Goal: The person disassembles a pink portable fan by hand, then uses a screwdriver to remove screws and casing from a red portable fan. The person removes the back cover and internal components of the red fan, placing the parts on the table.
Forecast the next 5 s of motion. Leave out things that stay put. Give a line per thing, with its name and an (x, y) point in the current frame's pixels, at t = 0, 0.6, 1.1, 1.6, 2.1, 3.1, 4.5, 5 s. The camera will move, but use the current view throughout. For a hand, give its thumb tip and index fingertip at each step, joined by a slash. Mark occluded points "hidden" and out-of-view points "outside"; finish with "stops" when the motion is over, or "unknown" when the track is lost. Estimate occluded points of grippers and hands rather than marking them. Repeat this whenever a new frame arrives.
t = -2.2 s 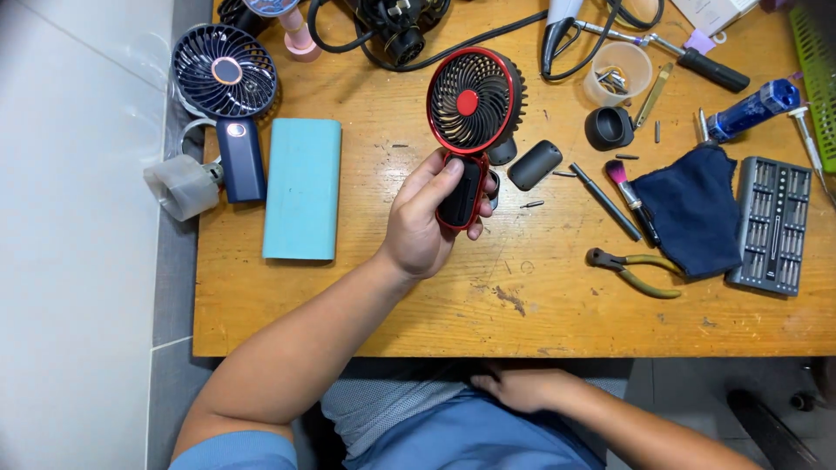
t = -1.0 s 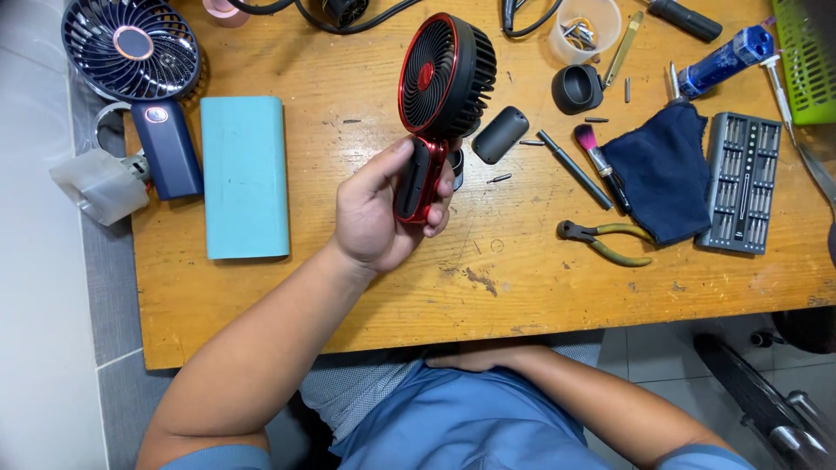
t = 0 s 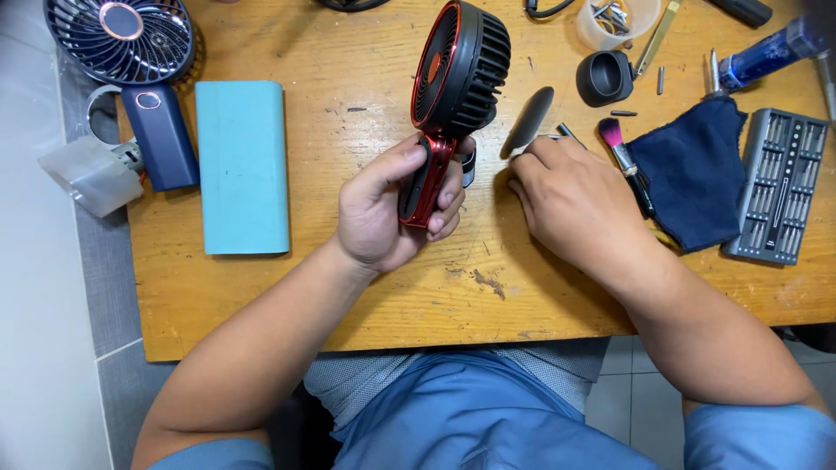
small metal screwdriver bit: (520, 176) (508, 180) (512, 171) (510, 165) (512, 163) (504, 170) stops
left hand: (417, 150)/(471, 143) (453, 190)/(482, 156) (465, 194)/(489, 157) (471, 192)/(485, 147) (473, 190)/(487, 150) (464, 175)/(482, 143) (452, 161)/(482, 138) (458, 173)/(490, 145)
right hand: (516, 177)/(525, 170) (513, 201)/(520, 182) (512, 192)/(524, 179) (512, 182)/(520, 178) (511, 183)/(518, 176) (496, 188)/(510, 180) (509, 190)/(521, 175) (509, 189)/(518, 176)

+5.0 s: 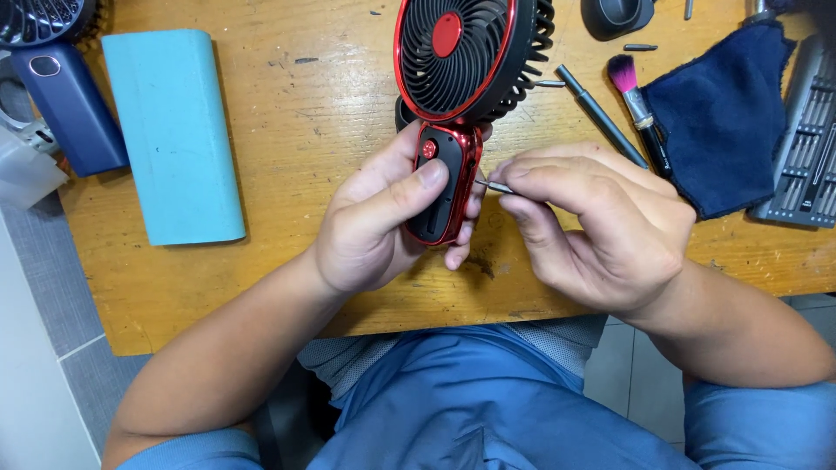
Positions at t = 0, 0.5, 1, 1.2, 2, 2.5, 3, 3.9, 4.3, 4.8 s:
small metal screwdriver bit: (496, 187) (495, 185) (490, 181) (494, 181) (488, 189) (489, 192) (484, 198) (479, 197) stops
left hand: (438, 169)/(479, 122) (448, 179)/(470, 125) (459, 189)/(468, 111) (456, 183)/(470, 117) (441, 167)/(464, 113) (449, 169)/(466, 108) (441, 162)/(463, 125) (433, 156)/(456, 107) (433, 155)/(454, 102) (441, 165)/(448, 101)
right hand: (503, 187)/(515, 174) (503, 182)/(515, 176) (499, 181)/(506, 180) (503, 179)/(510, 178) (494, 187)/(506, 182) (496, 196)/(502, 189) (490, 201)/(500, 199) (485, 200)/(497, 195) stops

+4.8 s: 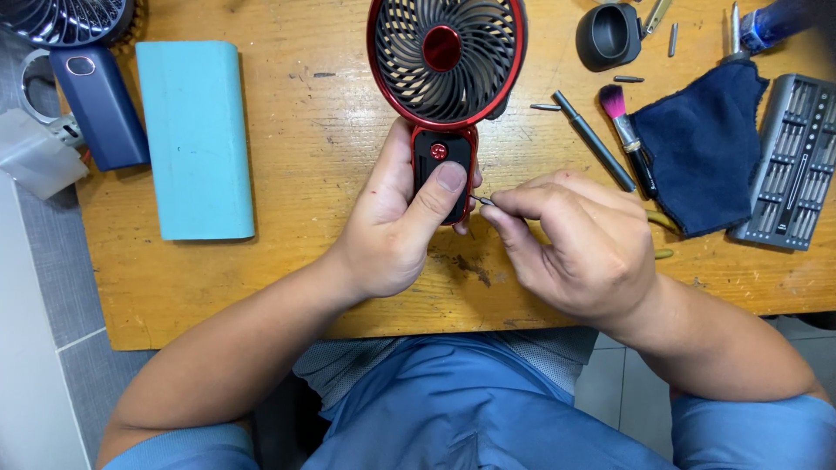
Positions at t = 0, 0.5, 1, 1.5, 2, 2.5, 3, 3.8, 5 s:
small metal screwdriver bit: (485, 201) (488, 203) (488, 203) (495, 196) (501, 191) (515, 185) (500, 186) stops
left hand: (454, 175)/(461, 118) (455, 178)/(462, 118) (457, 175)/(466, 111) (461, 193)/(460, 107) (457, 195)/(455, 111) (463, 200)/(462, 124) (467, 204)/(459, 121) (467, 205)/(464, 142) (462, 198)/(457, 115)
right hand: (491, 204)/(502, 202) (490, 204)/(507, 204) (486, 208)/(503, 203) (505, 204)/(508, 190) (513, 206)/(502, 182) (514, 192)/(516, 189) (504, 185)/(513, 193) (515, 190)/(517, 196) (509, 188)/(514, 202)

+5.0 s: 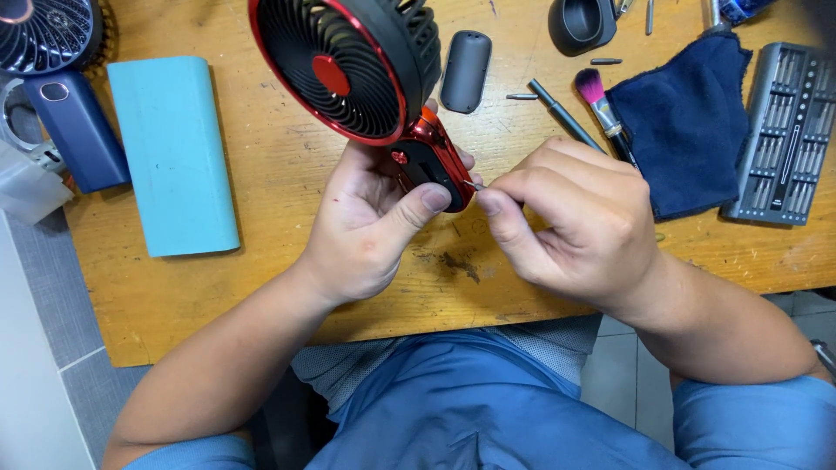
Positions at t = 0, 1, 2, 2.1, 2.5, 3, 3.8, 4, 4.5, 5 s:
left hand: (440, 201)/(430, 117) (440, 196)/(420, 114) (442, 182)/(423, 124) (444, 182)/(426, 122) (443, 189)/(419, 123) (458, 192)/(427, 138) (449, 196)/(424, 138) (449, 179)/(433, 115) (439, 184)/(435, 114) (440, 188)/(436, 122)
right hand: (484, 189)/(491, 203) (484, 192)/(490, 194) (480, 194)/(486, 204) (478, 197)/(480, 198) (479, 199)/(480, 205) (475, 200)/(473, 204) (482, 198)/(484, 191) (491, 191)/(487, 182) (490, 184)/(492, 172) (488, 185)/(494, 171)

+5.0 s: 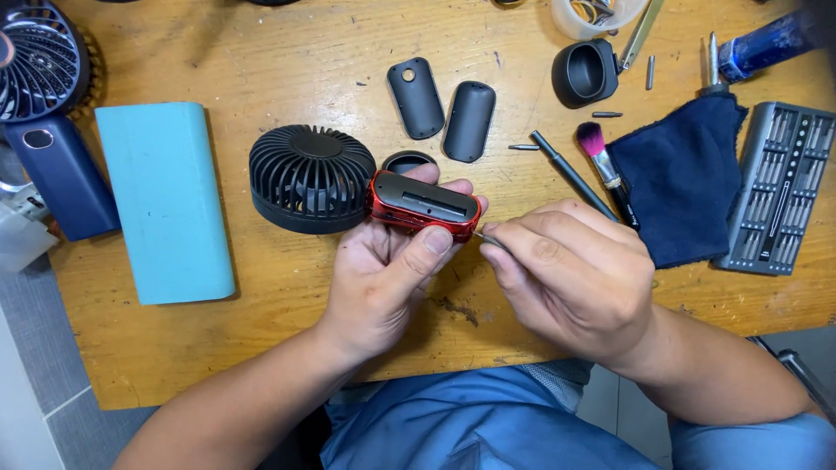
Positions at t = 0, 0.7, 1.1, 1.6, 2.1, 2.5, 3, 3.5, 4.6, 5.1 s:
small metal screwdriver bit: (489, 239) (485, 237) (484, 233) (486, 242) (491, 260) (491, 259) (491, 252) (487, 256) (494, 255) (493, 247)
left hand: (438, 240)/(433, 170) (436, 241)/(428, 167) (437, 240)/(428, 168) (427, 241)/(439, 173) (390, 236)/(459, 192) (401, 239)/(459, 189) (413, 248)/(450, 181) (400, 237)/(457, 193) (413, 248)/(457, 194) (417, 252)/(445, 186)
right hand: (486, 242)/(493, 231) (483, 239)/(489, 231) (489, 237)/(489, 234) (484, 245)/(487, 233) (483, 269)/(487, 250) (484, 262)/(486, 250) (488, 257)/(491, 253) (484, 264)/(486, 251) (493, 252)/(494, 249) (491, 250)/(493, 240)

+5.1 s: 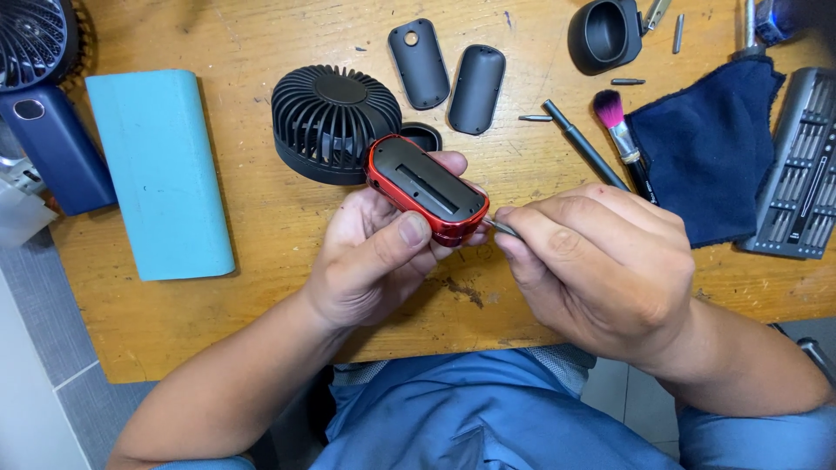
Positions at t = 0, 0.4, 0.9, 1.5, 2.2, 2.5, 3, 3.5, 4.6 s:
small metal screwdriver bit: (503, 227) (506, 223) (504, 221) (505, 228) (507, 220) (522, 213) (501, 229) (493, 228) (494, 232)
left hand: (421, 231)/(452, 161) (426, 236)/(453, 161) (426, 240)/(450, 159) (424, 246)/(450, 167) (441, 242)/(444, 161) (451, 231)/(428, 143) (469, 236)/(428, 159) (466, 222)/(440, 169) (468, 227)/(435, 156)
right hand: (500, 231)/(503, 220) (502, 228)/(501, 215) (504, 224)/(503, 209) (500, 224)/(508, 219) (504, 216)/(506, 208) (517, 215)/(523, 189) (500, 226)/(506, 216) (495, 226)/(498, 218) (492, 232)/(498, 222)

